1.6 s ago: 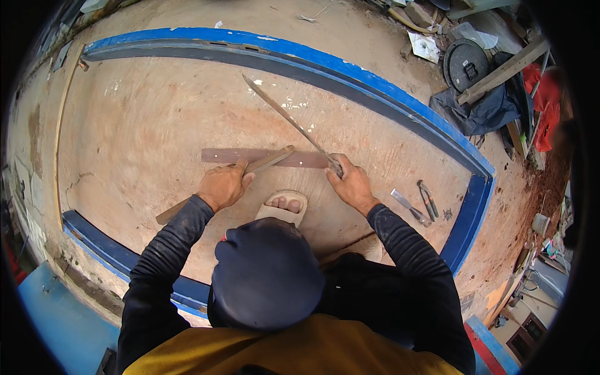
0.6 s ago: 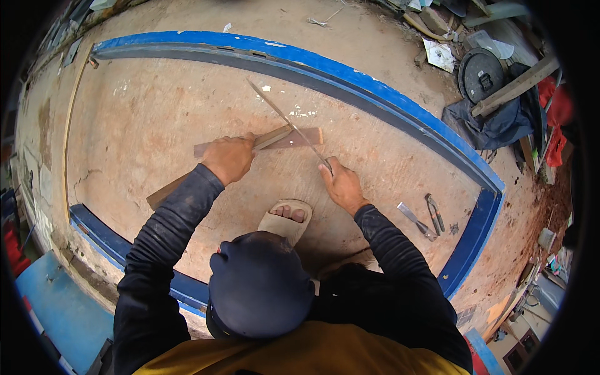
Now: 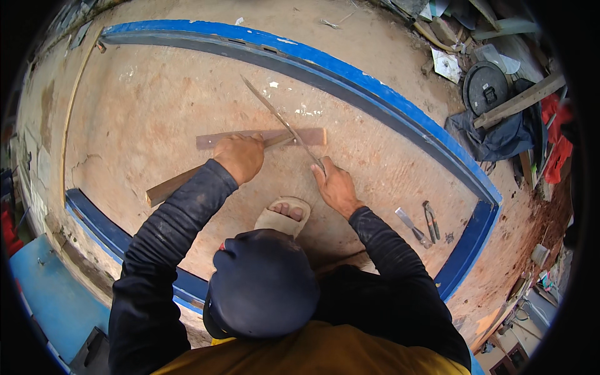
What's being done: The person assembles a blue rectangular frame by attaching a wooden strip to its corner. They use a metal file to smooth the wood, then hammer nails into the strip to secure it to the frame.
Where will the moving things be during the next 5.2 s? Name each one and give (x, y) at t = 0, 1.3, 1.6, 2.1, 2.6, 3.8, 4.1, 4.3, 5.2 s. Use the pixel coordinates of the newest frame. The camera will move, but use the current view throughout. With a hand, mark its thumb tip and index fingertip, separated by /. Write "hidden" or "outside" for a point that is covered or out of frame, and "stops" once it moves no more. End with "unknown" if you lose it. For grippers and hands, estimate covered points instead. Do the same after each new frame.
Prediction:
long machete blade: (286, 125) (301, 92) (285, 114) (298, 116) (264, 108) (314, 131) (287, 123) (287, 129) (292, 132)
long brown wooden strip: (220, 165) (224, 174) (224, 174) (240, 158) (230, 141) (222, 162) (228, 167) stops
left hand: (252, 152)/(249, 145) (259, 159)/(247, 148) (258, 160)/(246, 151) (243, 164)/(237, 162) (213, 128)/(217, 125) (259, 151)/(249, 142) (268, 153)/(257, 146) (267, 152)/(259, 144) (272, 150)/(260, 143)
right hand: (314, 169)/(322, 166) (321, 164)/(328, 161) (318, 165)/(327, 162) (323, 162)/(331, 160) (286, 181)/(289, 159) (341, 178)/(351, 176) (321, 171)/(330, 165) (317, 170)/(327, 164) (323, 168)/(334, 166)

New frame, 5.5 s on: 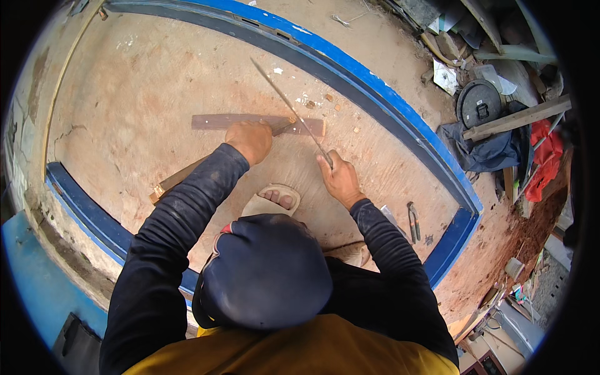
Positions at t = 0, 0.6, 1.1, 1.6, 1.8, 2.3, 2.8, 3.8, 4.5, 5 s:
long machete blade: (293, 112) (295, 85) (300, 99) (305, 123) (308, 85) (301, 128) (325, 154) hidden hidden hidden
long brown wooden strip: (225, 152) (226, 155) (227, 155) (229, 150) (229, 153) (227, 151) (296, 138) (475, 233) (461, 223) (460, 226)
left hand: (269, 138)/(257, 131) (269, 139)/(256, 133) (270, 137)/(258, 131) (269, 138)/(258, 131) (269, 139)/(257, 131) (268, 139)/(257, 129) (306, 135)/(286, 145) (480, 197)/(486, 185) (454, 185)/(461, 177) (454, 182)/(462, 176)
right hand: (319, 157)/(329, 158) (321, 158)/(328, 157) (323, 154)/(331, 158) (322, 156)/(332, 159) (323, 154)/(330, 157) (319, 160)/(327, 160) (353, 166)/(354, 160) (458, 263)/(456, 258) (450, 256)/(449, 256) (449, 257)/(447, 255)

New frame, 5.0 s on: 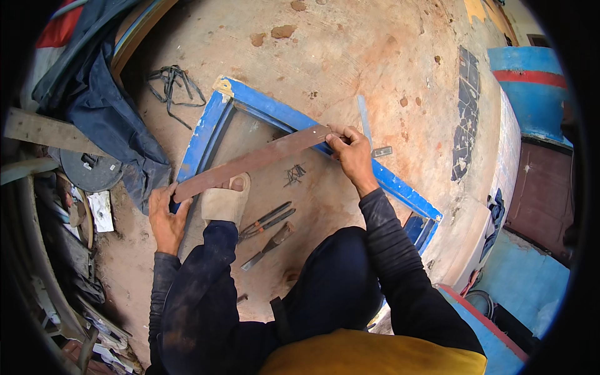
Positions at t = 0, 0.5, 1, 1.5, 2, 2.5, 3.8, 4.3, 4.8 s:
few small nails: hidden hidden hidden (303, 176) (305, 174) (303, 179) (217, 165) (139, 321) hidden
left hand: (187, 201)/(175, 184) (190, 202)/(172, 179) (244, 184)/(244, 151) (260, 170)/(261, 140) (264, 172)/(267, 142) (270, 168)/(272, 140) (219, 162)/(218, 158) (142, 317)/(143, 317) (283, 319)/(286, 319)
right hand: (329, 136)/(329, 128) (320, 163)/(323, 154) (300, 171)/(298, 164) (303, 182)/(307, 177) (305, 177)/(306, 175) (304, 179)/(304, 180) (303, 219)/(307, 223) (337, 209)/(341, 201) (309, 188)/(314, 180)

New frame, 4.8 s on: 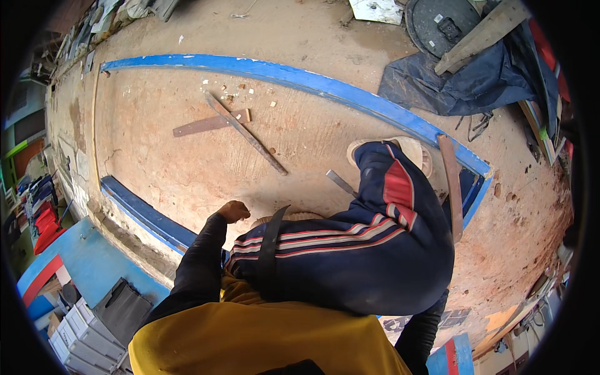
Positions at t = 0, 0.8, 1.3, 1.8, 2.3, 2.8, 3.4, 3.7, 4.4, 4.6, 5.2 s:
left hand: (246, 212)/(244, 213) (550, 184)/(545, 172) (503, 243)/(504, 234) (494, 213)/(494, 203) (461, 253)/(465, 247) (392, 324)/(397, 321) (450, 333)/(456, 329) (427, 356)/(434, 354) outside (495, 351)/(501, 346) (441, 338)/(444, 332)
right hand: (435, 236)/(431, 235) (320, 311)/(314, 306) (263, 222)/(256, 217) (267, 206)/(262, 206) (230, 183)/(224, 172) (381, 315)/(381, 310) (426, 243)/(433, 246) (417, 255)/(426, 259) (424, 256)/(432, 256) (435, 238)/(443, 240) (416, 261)/(419, 264)

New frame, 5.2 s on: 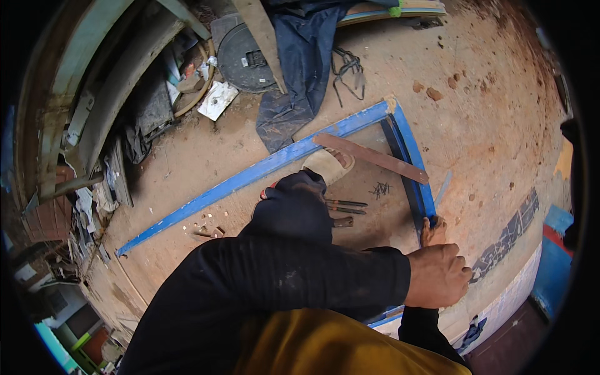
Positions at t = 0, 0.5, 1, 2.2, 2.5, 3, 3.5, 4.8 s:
hammer with orange and black handle: hidden hidden hidden (118, 258) (118, 258) (126, 253) (92, 297) outside
left hand: (450, 288)/(450, 280) (221, 344)/(226, 326) (137, 326)/(140, 321) (129, 331)/(131, 332) (126, 312)/(128, 312) (127, 315)/(128, 315) (123, 308)/(123, 309) (111, 338)/(113, 337)
right hand: (426, 220)/(435, 218) (383, 326)/(404, 303) (367, 368)/(373, 359) (109, 270)/(113, 266) (125, 270)/(126, 264) (132, 260)/(130, 254) (97, 304)/(102, 301) outside

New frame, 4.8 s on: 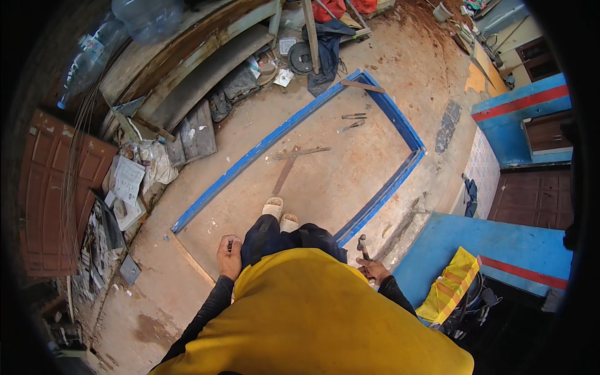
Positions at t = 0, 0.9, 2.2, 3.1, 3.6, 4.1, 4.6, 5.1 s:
hammer with orange and black handle: (366, 255) (436, 190) (408, 109) (399, 107) (393, 97) (392, 96) (395, 96) (387, 88)
left hand: (238, 241)/(239, 242) (361, 160)/(356, 164) (382, 87)/(380, 88) (381, 92)/(381, 92) (382, 94)/(381, 92) (381, 94)/(381, 92) (380, 94)/(381, 91) (378, 94)/(378, 88)
right hand: (359, 259)/(359, 266) (427, 204)/(429, 202) (404, 115)/(403, 116) (397, 112)/(394, 113) (392, 102)/(393, 102) (391, 101)/(392, 101) (392, 101)/(393, 103) (383, 94)/(384, 97)

